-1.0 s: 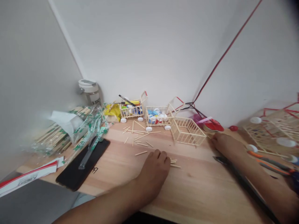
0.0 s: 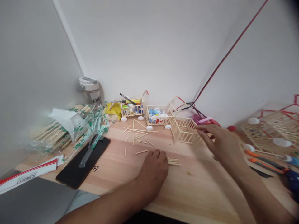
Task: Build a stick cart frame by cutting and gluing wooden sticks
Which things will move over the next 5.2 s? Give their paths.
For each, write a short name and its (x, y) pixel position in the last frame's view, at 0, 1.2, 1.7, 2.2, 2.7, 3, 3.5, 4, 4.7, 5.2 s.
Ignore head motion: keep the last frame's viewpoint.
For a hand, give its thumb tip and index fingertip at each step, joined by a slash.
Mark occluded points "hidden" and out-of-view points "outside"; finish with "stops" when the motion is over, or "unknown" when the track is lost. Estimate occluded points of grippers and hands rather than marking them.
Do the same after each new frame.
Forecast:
wooden stick basket frame: (186, 131) (192, 140) (192, 140) (192, 141) (192, 141) (192, 141) (192, 141) (192, 141) (192, 142) (186, 147)
bunch of cut wooden sticks: (172, 162) (183, 166) (185, 163) (180, 165) (180, 165) (180, 165) (180, 165) (180, 165) (183, 179) (162, 173)
thin wooden stick: (142, 152) (142, 152) (142, 152) (142, 152) (142, 152) (142, 152) (153, 144) (142, 145) (126, 145) (126, 145)
left hand: (164, 166)/(164, 164) (162, 157)/(162, 160) (161, 154)/(163, 157) (159, 150)/(162, 154) (161, 153)/(163, 155) (161, 150)/(164, 151) (151, 138)/(152, 143) (153, 154)/(154, 156) (161, 177)/(167, 178) (144, 169)/(148, 169)
right hand: (198, 130)/(195, 129) (200, 147)/(197, 146) (200, 148)/(197, 147) (201, 149)/(197, 147) (202, 150)/(198, 147) (201, 149)/(198, 147) (202, 150)/(198, 148) (202, 151)/(198, 148) (200, 150)/(197, 149) (196, 158)/(192, 156)

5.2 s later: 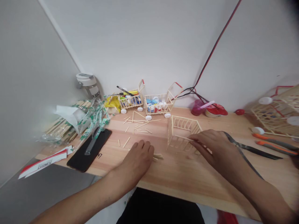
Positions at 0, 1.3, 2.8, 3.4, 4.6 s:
wooden stick basket frame: (184, 133) (178, 143) stops
bunch of cut wooden sticks: (156, 157) (150, 134) (135, 137) stops
few wooden rail sticks: hidden hidden (164, 112) (167, 142) (171, 150)
left hand: (143, 156)/(147, 156) (143, 137)/(145, 135) (163, 117)/(164, 121) (165, 147)/(165, 146) (164, 148)/(166, 150)
right hand: (191, 142)/(189, 141) (196, 125)/(193, 121) (172, 140)/(171, 143) (167, 143)/(170, 147) (186, 147)/(183, 150)

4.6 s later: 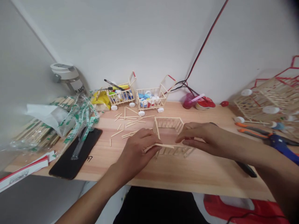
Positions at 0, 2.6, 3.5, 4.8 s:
few wooden rail sticks: (167, 146) (147, 131) (140, 118) (136, 110)
left hand: (160, 145)/(162, 146) (149, 119)/(151, 119) (146, 115)/(149, 113) (144, 107)/(145, 116)
right hand: (182, 142)/(178, 145) (256, 70)/(244, 88) (182, 92)/(185, 100) (158, 86)/(146, 92)

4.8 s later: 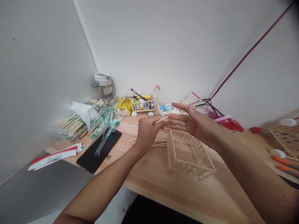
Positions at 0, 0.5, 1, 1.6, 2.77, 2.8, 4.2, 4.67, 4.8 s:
few wooden rail sticks: (160, 120) (144, 115) (175, 121) (180, 129) (181, 132) (182, 132) (184, 131) stops
left hand: (169, 119)/(167, 127) (143, 115)/(142, 119) (173, 125)/(171, 129) (164, 122)/(166, 126) (168, 127)/(173, 129) (169, 128)/(173, 130) (172, 128)/(175, 130) stops
right hand: (186, 102)/(171, 105) (185, 111)/(179, 108) (179, 124)/(174, 121) (194, 132)/(192, 134) (193, 135)/(191, 138) (193, 135)/(191, 138) (198, 131)/(197, 134) stops

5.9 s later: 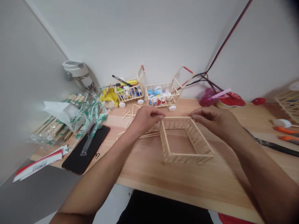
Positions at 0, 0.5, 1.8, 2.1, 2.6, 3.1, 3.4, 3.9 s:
few wooden rail sticks: (178, 118) (176, 118) (180, 117) (180, 117) (179, 118) (179, 108) (144, 87) (135, 89)
left hand: (163, 118)/(165, 117) (162, 118)/(163, 119) (173, 118)/(172, 119) (172, 118)/(171, 121) (172, 118)/(171, 122) (169, 111)/(169, 114) (148, 90)/(144, 96) (139, 92)/(134, 93)
right hand: (192, 116)/(190, 117) (190, 116)/(189, 118) (192, 115)/(189, 118) (192, 115)/(190, 118) (197, 112)/(193, 112) (213, 109)/(204, 106) (224, 104)/(215, 98) (223, 100)/(223, 104)

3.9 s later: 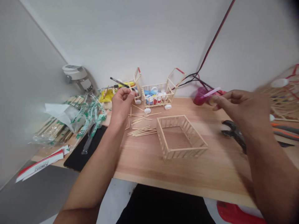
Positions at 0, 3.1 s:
few wooden rail sticks: (133, 90) (163, 103)
left hand: (136, 92)/(132, 93) (158, 109)/(160, 111)
right hand: (212, 97)/(213, 101) (228, 110)/(219, 116)

